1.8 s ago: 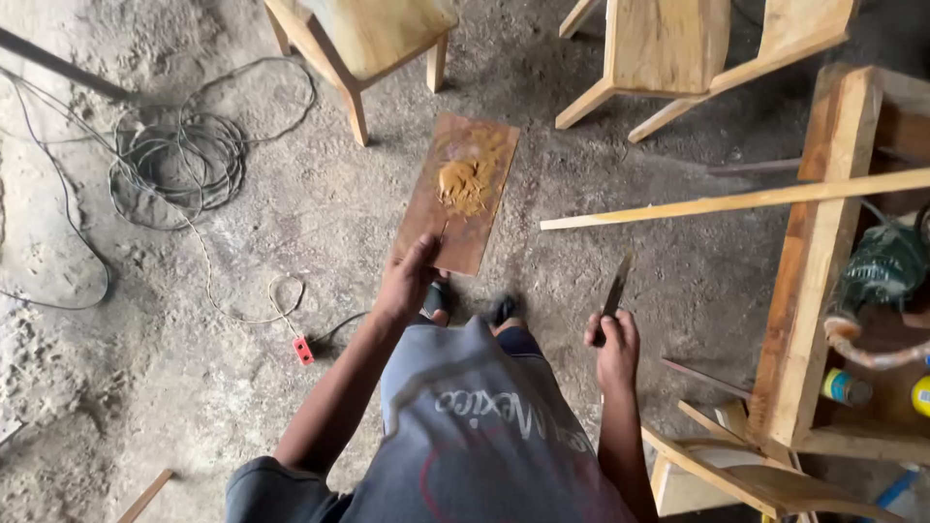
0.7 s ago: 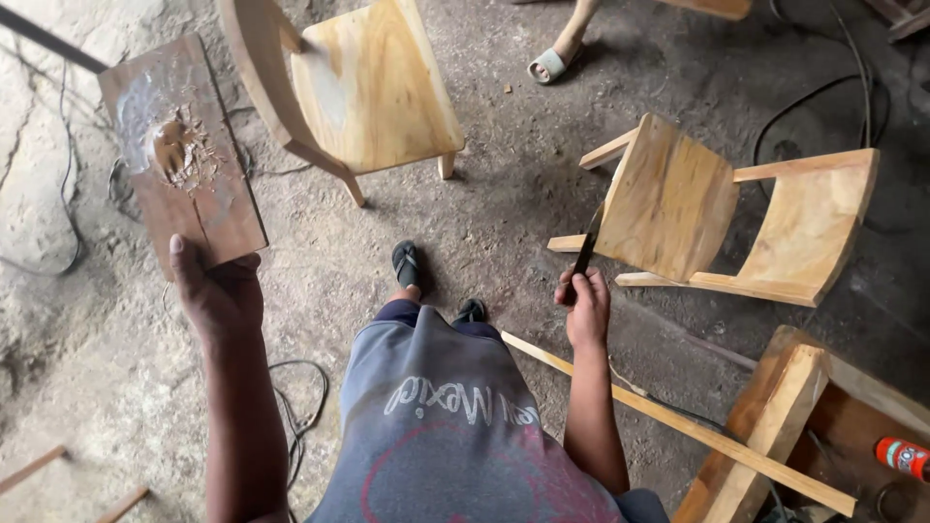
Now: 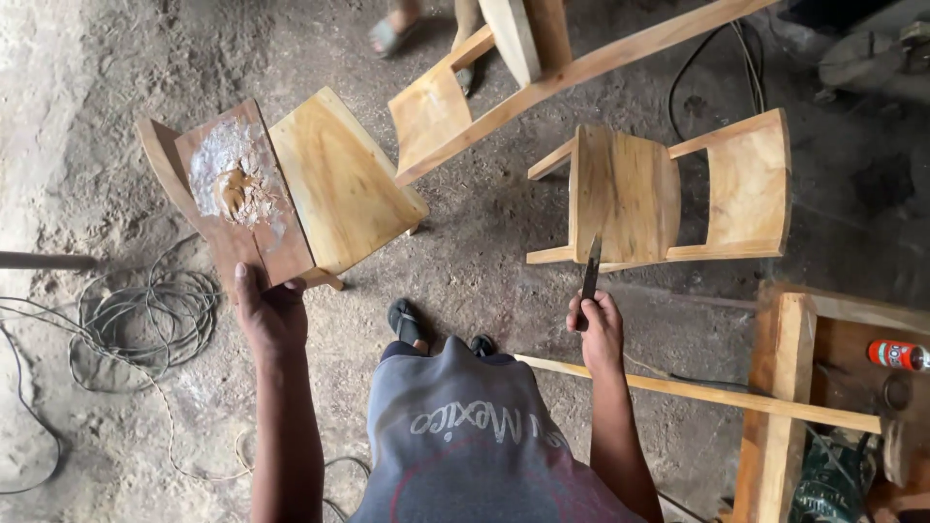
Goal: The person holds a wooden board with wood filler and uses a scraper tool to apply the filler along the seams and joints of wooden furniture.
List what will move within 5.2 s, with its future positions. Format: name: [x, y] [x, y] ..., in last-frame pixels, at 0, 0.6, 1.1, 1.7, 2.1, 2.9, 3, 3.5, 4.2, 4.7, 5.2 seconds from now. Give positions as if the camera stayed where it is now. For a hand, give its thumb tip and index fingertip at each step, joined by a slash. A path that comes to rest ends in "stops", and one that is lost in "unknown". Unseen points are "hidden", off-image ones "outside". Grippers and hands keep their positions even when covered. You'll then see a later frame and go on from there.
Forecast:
wooden board with filler: [244, 196] [208, 187] [164, 270] [256, 305] [270, 296] [272, 303] [276, 312] [308, 340] [330, 250] [331, 271] [328, 263]
scraper knife: [590, 276] [623, 245] [773, 55] outside [475, 18] [678, 23] [657, 47] [455, 224] [468, 223] [513, 176] [482, 139]
left hand: [236, 267]/[248, 271] [212, 266]/[223, 243] [202, 325]/[198, 291] [287, 340]/[273, 321] [298, 330]/[291, 314] [311, 339]/[307, 327] [316, 348]/[312, 337] [325, 370]/[323, 365] [337, 296]/[336, 295] [332, 304]/[328, 304] [329, 300]/[323, 297]
right hand: [586, 301]/[581, 295] [609, 261]/[607, 261] [734, 62]/[723, 54] outside [467, 19]/[411, 20] [646, 24]/[607, 19] [620, 59]/[585, 61] [463, 229]/[448, 216] [478, 233]/[471, 226] [497, 186]/[490, 179] [467, 137]/[481, 123]

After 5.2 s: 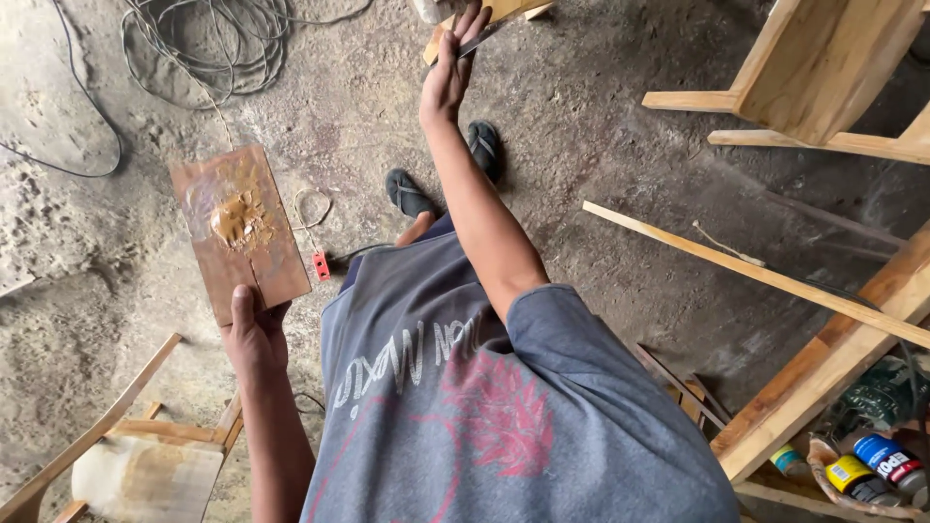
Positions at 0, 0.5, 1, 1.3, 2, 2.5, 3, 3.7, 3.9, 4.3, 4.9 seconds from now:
wooden board with filler: [240, 234] [248, 232] [288, 224] [278, 295] [209, 483] [237, 449] [283, 335] [224, 347] [147, 361] outside outside
scraper knife: [477, 39] [476, 47] [516, 160] [475, 226] [495, 231] [580, 202] [658, 177] [561, 187] [509, 230] [475, 254] [535, 220]
left hand: [239, 291]/[238, 276] [246, 289]/[246, 276] [289, 261]/[296, 242] [310, 248]/[324, 227] [311, 277]/[333, 253] [351, 194]/[367, 189] [349, 184]/[360, 183] [343, 196]/[363, 196] [333, 206]/[348, 202] [320, 132]/[339, 136] [350, 189]/[349, 184]
right hand: [451, 37]/[482, 4] [451, 48]/[484, 14] [505, 166]/[511, 143] [480, 242]/[483, 226] [498, 252]/[501, 236] [568, 237]/[572, 219] [643, 217]/[636, 203] [535, 213]/[545, 190] [482, 240]/[491, 221] [445, 259]/[455, 241] [500, 228]/[503, 211]

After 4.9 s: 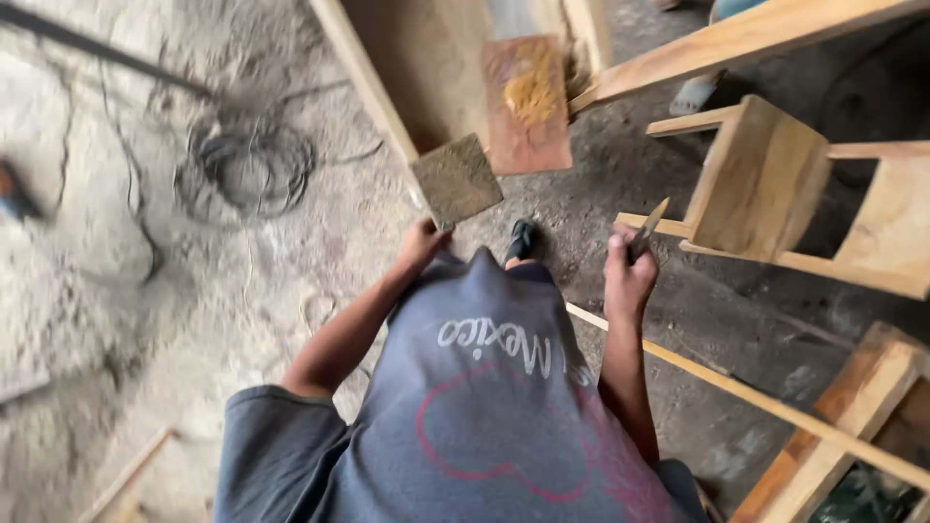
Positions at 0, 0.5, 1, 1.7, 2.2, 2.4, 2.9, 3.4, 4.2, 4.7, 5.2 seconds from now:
scraper knife: [645, 232] [631, 197] [588, 193] [599, 290] [592, 300] [603, 307] [592, 304] [610, 278] [591, 281] [625, 209] [465, 240]
left hand: [453, 225]/[448, 225] [409, 200]/[369, 195] [376, 212]/[342, 200] [425, 194]/[357, 164] [467, 274]/[474, 254] [595, 378]/[615, 392] [654, 427]/[683, 447] [672, 441]/[707, 462] outside unknown
right hand: [615, 237]/[614, 229] [608, 216]/[605, 208] [575, 212]/[571, 209] [580, 282]/[587, 292] [575, 298]/[583, 305] [588, 301]/[596, 313] [580, 308]/[588, 324] [600, 284]/[603, 290] [575, 274]/[581, 281] [609, 213]/[618, 228] [462, 259]/[452, 231]

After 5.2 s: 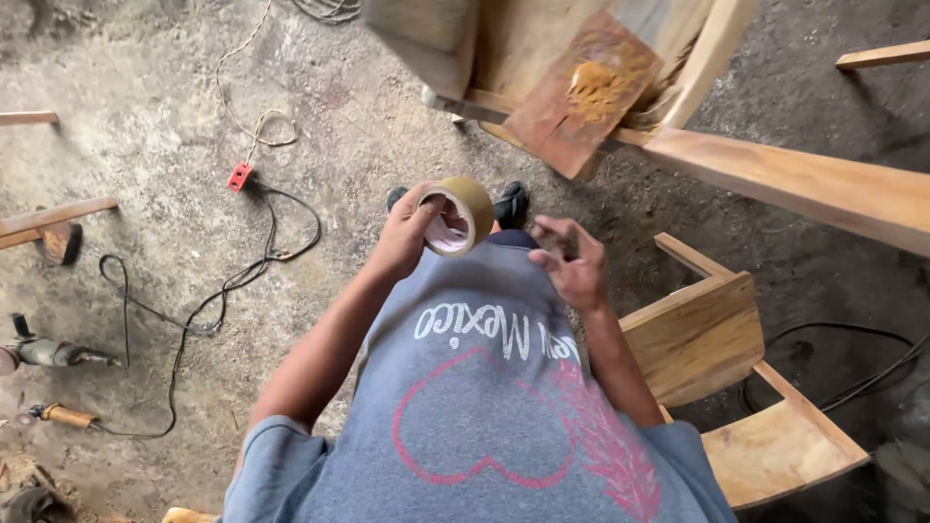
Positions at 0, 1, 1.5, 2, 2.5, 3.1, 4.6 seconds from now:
wooden board with filler: [584, 94] [584, 94] [584, 94] [584, 94] [584, 94] [584, 94] [671, 89]
scraper knife: [549, 240] [577, 199] [585, 193] [605, 200] [570, 191] [576, 200] [845, 175]
roll of tan tape: [455, 215] [513, 199] [515, 197] [488, 201] [501, 202] [486, 212] [776, 125]
left hand: [438, 197]/[452, 186] [481, 191]/[492, 189] [517, 247]/[500, 157] [454, 194]/[507, 198] [464, 188]/[486, 180] [478, 203]/[488, 220] [612, 133]/[616, 142]
right hand: [534, 255]/[543, 221] [547, 217]/[540, 225] [546, 213]/[540, 189] [549, 220]/[557, 180] [515, 228]/[518, 193] [528, 229]/[537, 197] [746, 173]/[785, 136]

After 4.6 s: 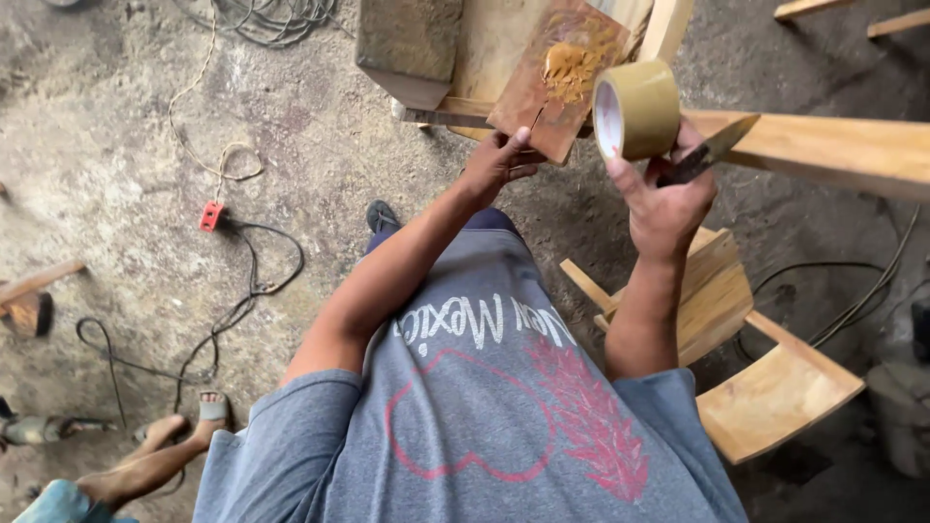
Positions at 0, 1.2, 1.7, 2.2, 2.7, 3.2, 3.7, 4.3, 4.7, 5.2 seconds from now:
wooden board with filler: [559, 80] [280, 202] [301, 146] [325, 153] [339, 146] [272, 148] [306, 116] [356, 107] [370, 131] [377, 137]
scraper knife: [708, 151] [540, 105] [373, 180] [384, 185] [372, 202] [474, 148] [460, 162] [502, 142] [518, 140] [523, 138]
left hand: [522, 129]/[533, 135] [280, 272]/[292, 254] [298, 218]/[304, 191] [311, 225]/[319, 202] [326, 210]/[331, 182] [254, 219]/[258, 198] [246, 128]/[263, 129] [289, 91]/[302, 88] [300, 112]/[310, 103] [306, 120]/[315, 113]
right hand: [615, 163]/[652, 118] [507, 128]/[535, 125] [393, 200]/[381, 180] [406, 205]/[393, 185] [396, 207]/[385, 190] [473, 171]/[480, 158] [459, 182]/[463, 178] [488, 155]/[498, 153] [504, 138]/[521, 141] [507, 139]/[520, 142]

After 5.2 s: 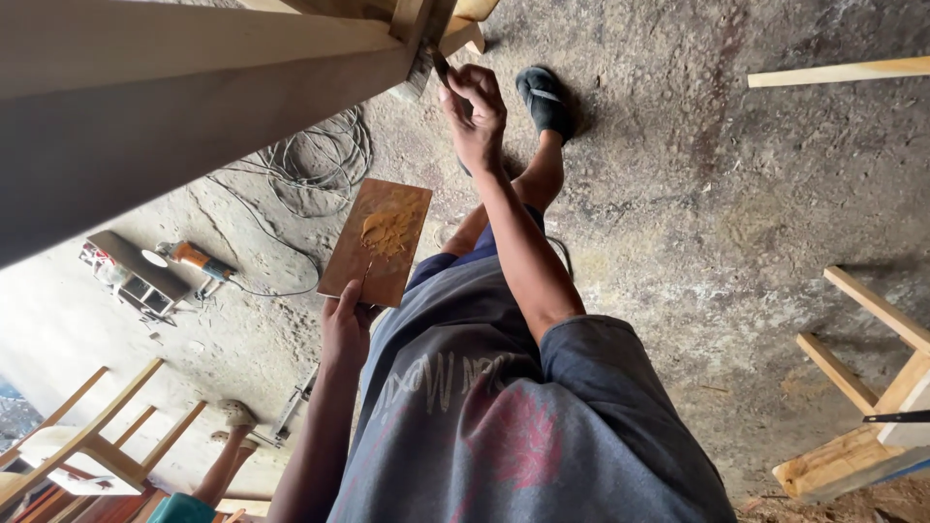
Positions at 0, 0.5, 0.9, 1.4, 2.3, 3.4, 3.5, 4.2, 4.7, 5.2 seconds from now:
wooden board with filler: [375, 243] [381, 247] [381, 244] [380, 238] [396, 219] [396, 210] [397, 211] [399, 216] [403, 215] [401, 188]
scraper knife: [445, 73] [450, 70] [474, 91] [476, 82] [544, 82] hidden hidden [490, 76] [484, 93] [503, 155]
left hand: [351, 284]/[358, 270] [355, 285]/[362, 273] [356, 281]/[363, 267] [355, 276]/[362, 264] [374, 258]/[383, 242] [372, 255]/[385, 241] [372, 256]/[385, 243] [372, 260]/[381, 248] [374, 257]/[386, 244] [374, 251]/[384, 238]
right hand: [441, 92]/[445, 80] [449, 90]/[454, 81] [471, 104]/[475, 91] [475, 94]/[479, 85] [535, 91]/[528, 75] [528, 78]/[510, 60] [532, 73]/[515, 54] [489, 95]/[492, 74] [484, 113]/[480, 99] [522, 175]/[518, 164]

